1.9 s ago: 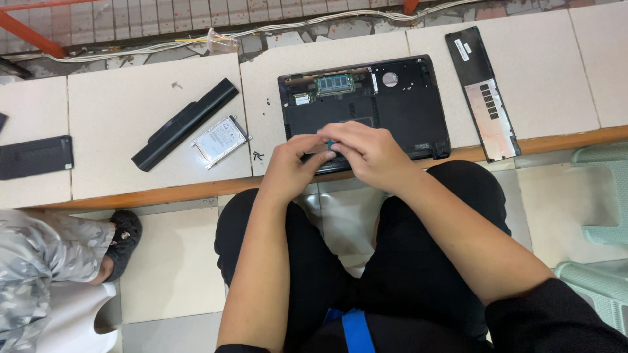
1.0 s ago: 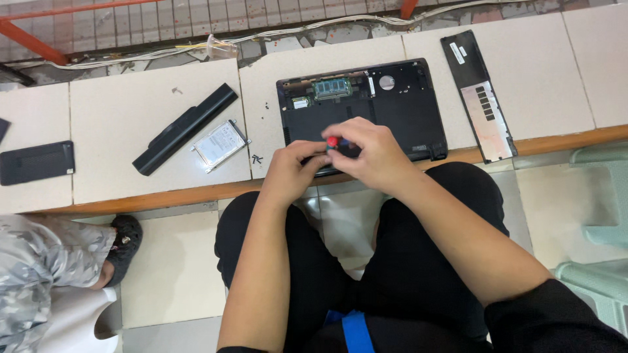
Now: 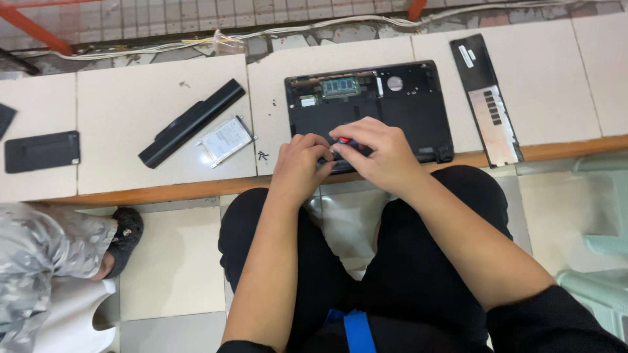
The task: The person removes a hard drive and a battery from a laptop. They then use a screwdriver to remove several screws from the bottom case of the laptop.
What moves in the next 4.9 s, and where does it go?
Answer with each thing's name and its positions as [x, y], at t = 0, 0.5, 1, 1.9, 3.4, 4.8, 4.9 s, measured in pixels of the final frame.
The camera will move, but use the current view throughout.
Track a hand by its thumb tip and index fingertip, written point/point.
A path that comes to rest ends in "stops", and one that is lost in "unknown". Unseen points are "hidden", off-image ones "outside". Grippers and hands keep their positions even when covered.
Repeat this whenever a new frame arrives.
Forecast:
teal screwdriver with red cap: [339, 144] [269, 140] [199, 146] [433, 114] hidden hidden hidden
small black screw: hidden [269, 158] hidden hidden [178, 161] stops
left hand: [332, 169]/[330, 164] [281, 163]/[272, 161] [176, 174]/[170, 172] [252, 154]/[257, 142] [374, 180]/[384, 131] [357, 170]/[384, 134] [358, 170]/[384, 135]
right hand: [338, 145]/[331, 136] [273, 131]/[263, 122] [201, 144]/[194, 129] [455, 104]/[466, 109] [416, 147]/[428, 151] [426, 153]/[428, 154] [429, 154]/[431, 154]

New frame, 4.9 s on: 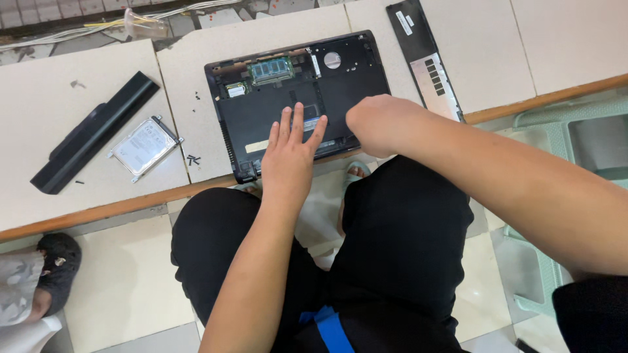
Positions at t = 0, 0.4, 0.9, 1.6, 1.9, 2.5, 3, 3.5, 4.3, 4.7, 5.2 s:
teal screwdriver with red cap: hidden hidden [349, 134] [349, 146] [347, 144] [345, 153] [339, 152] stops
left hand: [301, 162]/[324, 120] [300, 163]/[323, 120] [284, 165]/[321, 130] [285, 166]/[319, 131] [286, 164]/[320, 130] [289, 168]/[320, 130] [328, 163]/[336, 172] [327, 165]/[335, 162] stops
right hand: [371, 138]/[373, 137] [369, 134]/[373, 135] [349, 142]/[347, 136] [337, 150]/[337, 135] [344, 145]/[342, 141] [351, 147]/[369, 159] [350, 142]/[361, 153] [358, 152]/[363, 161] [360, 150]/[368, 161] [363, 149]/[368, 163] [366, 151]/[371, 161]

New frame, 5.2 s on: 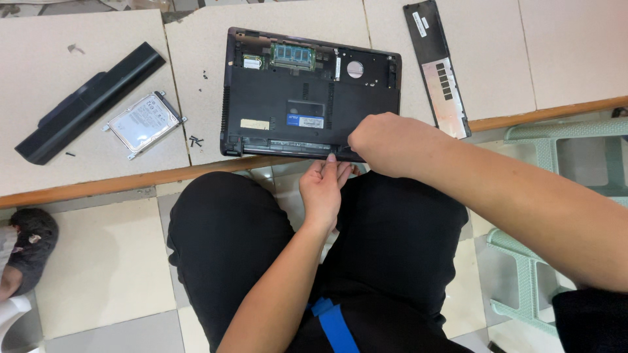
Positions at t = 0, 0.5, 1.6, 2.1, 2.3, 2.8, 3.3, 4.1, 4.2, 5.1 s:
teal screwdriver with red cap: [346, 147] [345, 147] [410, 120] [464, 117] [463, 118] [422, 130] [388, 134] [396, 125] [394, 126] [372, 131]
right hand: [376, 147]/[379, 157] [368, 146]/[370, 146] [409, 117]/[417, 114] [489, 102]/[479, 113] [485, 101]/[477, 112] [428, 111]/[427, 122] [385, 128]/[386, 130] [404, 110]/[401, 119] [400, 110]/[398, 119] [363, 123]/[370, 126]

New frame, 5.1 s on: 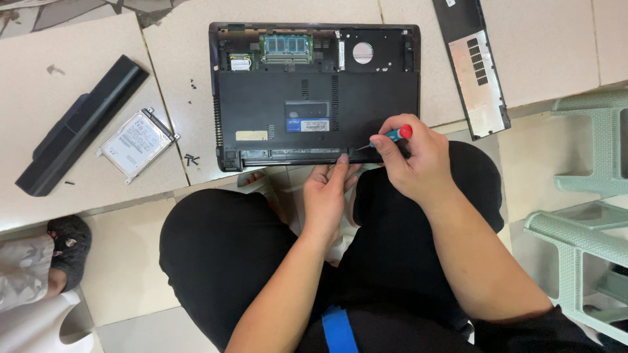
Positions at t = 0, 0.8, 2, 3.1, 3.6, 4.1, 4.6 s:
right hand: [374, 131]/[382, 133] [371, 136]/[375, 139] [373, 150]/[380, 140] [381, 154]/[395, 171] [388, 151]/[396, 161] [388, 149]/[388, 153] [396, 153]/[378, 149]

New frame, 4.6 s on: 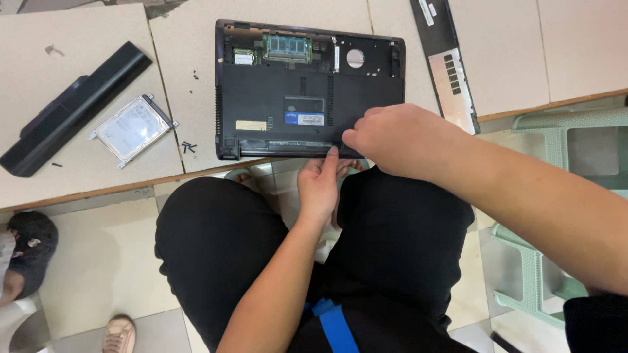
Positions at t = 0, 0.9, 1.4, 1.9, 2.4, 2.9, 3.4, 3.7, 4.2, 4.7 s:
teal screwdriver with red cap: hidden hidden hidden hidden hidden hidden [364, 134] [358, 139] [356, 138] [384, 124]
right hand: [384, 145]/[368, 142] [369, 152]/[349, 132] [372, 141]/[375, 151] [379, 140]/[384, 153] [371, 137]/[378, 150] [369, 146]/[354, 142] [362, 123]/[361, 111] [358, 129]/[354, 127] [361, 127]/[352, 132] [388, 117]/[382, 95]

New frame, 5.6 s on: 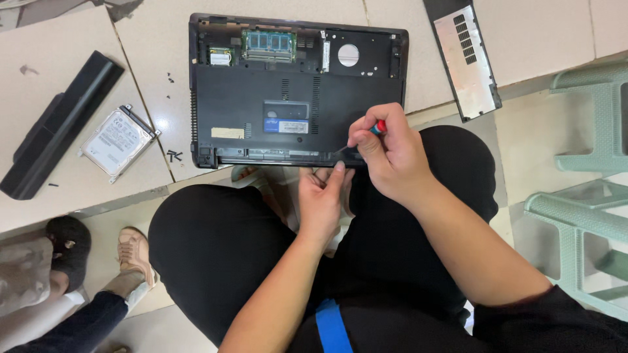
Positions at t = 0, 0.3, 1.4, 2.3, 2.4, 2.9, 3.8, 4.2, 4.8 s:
teal screwdriver with red cap: [363, 136] [360, 142] [365, 162] hidden hidden hidden [337, 151] hidden hidden
right hand: [358, 129]/[366, 129] [351, 137]/[360, 137] [359, 168]/[359, 164] [352, 152]/[362, 156] [352, 156]/[360, 160] [354, 153]/[360, 164] [348, 144]/[360, 149] [354, 157]/[361, 159] [356, 153]/[362, 165]

